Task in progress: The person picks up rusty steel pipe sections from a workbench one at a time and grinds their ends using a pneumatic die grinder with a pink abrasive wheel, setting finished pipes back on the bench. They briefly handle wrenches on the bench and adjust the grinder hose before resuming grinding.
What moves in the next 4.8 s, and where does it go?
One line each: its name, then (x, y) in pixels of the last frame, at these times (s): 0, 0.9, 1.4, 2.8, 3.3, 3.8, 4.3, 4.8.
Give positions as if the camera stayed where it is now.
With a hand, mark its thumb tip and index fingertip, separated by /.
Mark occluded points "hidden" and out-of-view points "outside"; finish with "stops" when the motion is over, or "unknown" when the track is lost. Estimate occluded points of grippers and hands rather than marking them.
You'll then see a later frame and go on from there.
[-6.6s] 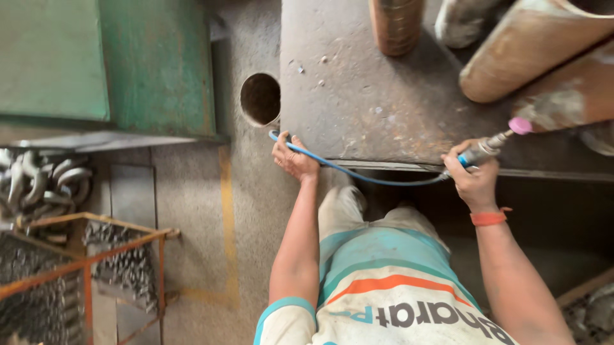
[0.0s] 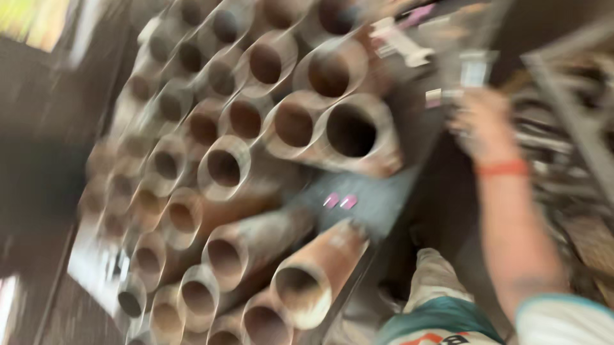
silver open-ended wrench: (400, 42) outside outside outside outside outside outside outside
left hand: (278, 314)/(249, 322) outside outside outside outside outside outside outside
right hand: (462, 91)/(460, 91) outside outside outside outside outside stops

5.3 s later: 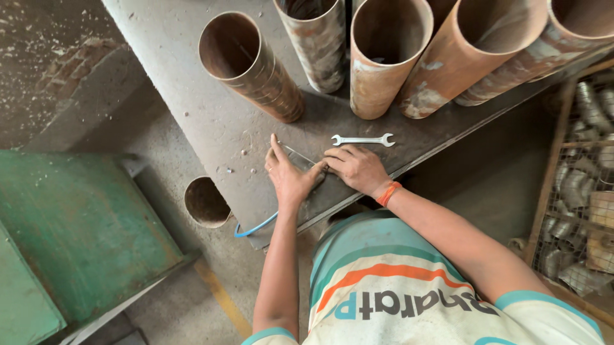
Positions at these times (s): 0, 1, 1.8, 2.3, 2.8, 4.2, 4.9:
silver open-ended wrench: (363, 140) (377, 150) (332, 165) (326, 166) (327, 167) (344, 173) (338, 184)
left hand: (323, 164)/(269, 136) (326, 182)/(319, 160) (326, 181)/(318, 158) (325, 182)/(318, 156) (325, 134)/(322, 130) (321, 125)/(308, 127) (325, 128)/(310, 132)
right hand: (329, 170)/(326, 162) (387, 155)/(386, 151) (328, 163)/(329, 161) (319, 161)/(328, 164) (319, 163)/(326, 165) (314, 170)/(320, 179) (344, 212)/(345, 211)

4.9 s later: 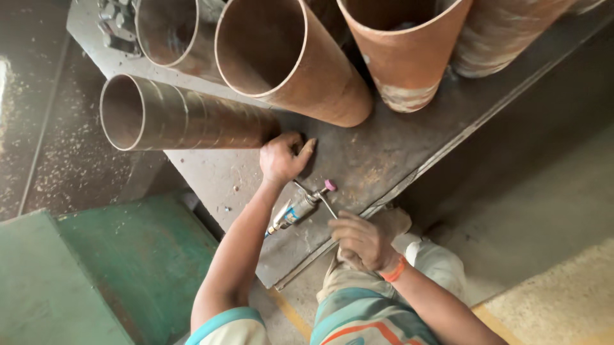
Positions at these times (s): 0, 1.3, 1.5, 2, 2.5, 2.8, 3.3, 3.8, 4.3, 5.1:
pneumatic die grinder with blue hose: (296, 211) (307, 208) (308, 205) (306, 210) (309, 217) (315, 216) (314, 216) (309, 212) (304, 205) (294, 204)
silver open-ended wrench: (295, 182) (286, 171) (290, 169) (281, 160) stops
silver open-ended wrench: (331, 211) (364, 142) stops
pink grinding stone bit: (330, 185) hidden hidden hidden hidden hidden hidden (332, 190) (338, 172) (336, 195)
small metal collet nut: (318, 196) (318, 192) (318, 192) (318, 196) (331, 201) (334, 202) (338, 200) (322, 200) (327, 187) (320, 197)
left hand: (313, 142)/(300, 150) (303, 190)/(305, 184) (303, 190)/(311, 185) (294, 168)/(296, 163) (326, 211)/(313, 199) (333, 213)/(320, 201) (331, 212)/(319, 201) (324, 209)/(311, 199) (317, 201)/(305, 191) (311, 197)/(307, 177)
right hand: (339, 247)/(342, 244) (325, 195)/(319, 185) (323, 194)/(317, 185) (325, 196)/(321, 188) (332, 195)/(339, 190) (335, 200)/(342, 195) (337, 199)/(346, 193) (321, 203)/(319, 181) (329, 187)/(337, 181) (322, 184)/(332, 199)

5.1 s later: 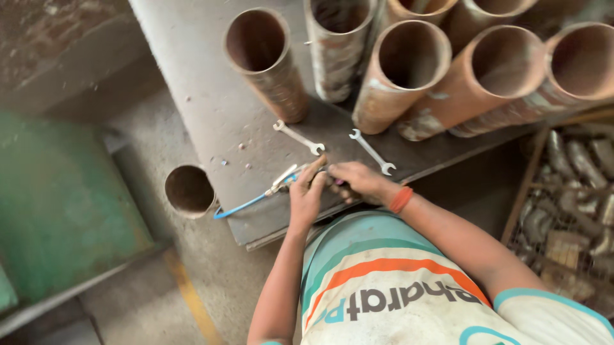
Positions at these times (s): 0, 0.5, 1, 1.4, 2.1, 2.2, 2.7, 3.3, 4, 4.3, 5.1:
pink grinding stone bit: (340, 181) (348, 196) hidden hidden (555, 67) (547, 69) hidden hidden hidden hidden hidden
pink grinding stone bit: hidden hidden hidden (513, 71) (513, 71) (513, 71) (518, 153) (367, 196) (363, 193) (354, 184) (351, 180)
small metal collet nut: (330, 178) (334, 181) hidden hidden hidden hidden hidden (346, 183) (343, 188) (337, 181) (338, 178)
left hand: (323, 175)/(322, 160) (325, 178)/(336, 173) (377, 145)/(385, 148) (406, 165)/(408, 163) (370, 191)/(372, 188) (369, 191)/(370, 187) (360, 171)/(361, 170) (337, 179)/(344, 173) (345, 190)/(348, 182) (335, 181)/(337, 174) (340, 180)/(339, 168)
right hand: (331, 169)/(333, 183) (343, 182)/(345, 201) (408, 187)/(407, 192) (534, 162)/(529, 158) (552, 72)/(562, 60) (540, 76)/(551, 61) (561, 141)/(551, 134) (369, 199)/(369, 181) (371, 186)/(364, 184) (364, 198)/(367, 170) (359, 177)/(352, 186)

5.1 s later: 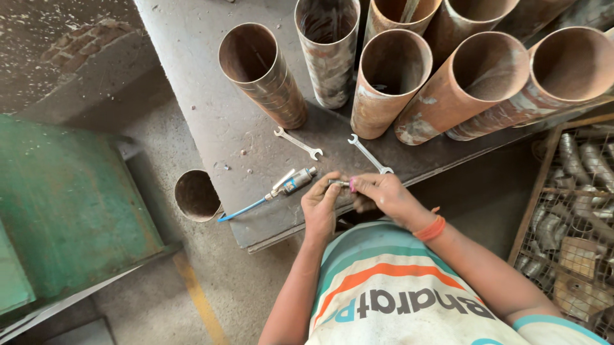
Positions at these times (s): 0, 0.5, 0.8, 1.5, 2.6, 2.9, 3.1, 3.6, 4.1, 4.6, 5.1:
pneumatic die grinder with blue hose: (296, 181) (295, 182) (298, 192) stops
pink grinding stone bit: (352, 185) (344, 167) (340, 177) (337, 186) (339, 184) (340, 184) (337, 181) (338, 184) (339, 182) (340, 179) hidden
small metal collet nut: (337, 183) (331, 169) (327, 179) (325, 191) (321, 188) (322, 186) (318, 187) (322, 187) (315, 187) stops
left hand: (338, 186)/(338, 173) (315, 181)/(310, 168) (318, 192)/(315, 180) (317, 196)/(314, 187) stops
right hand: (357, 182)/(351, 192) (343, 175)/(342, 160) (340, 185)/(338, 171) (334, 188)/(335, 184) (334, 181)/(336, 181) (330, 178)/(337, 187) (329, 190)/(333, 180) (325, 177)/(332, 179) (324, 190)/(319, 181) (321, 186)/(324, 184) (321, 190)/(325, 187)

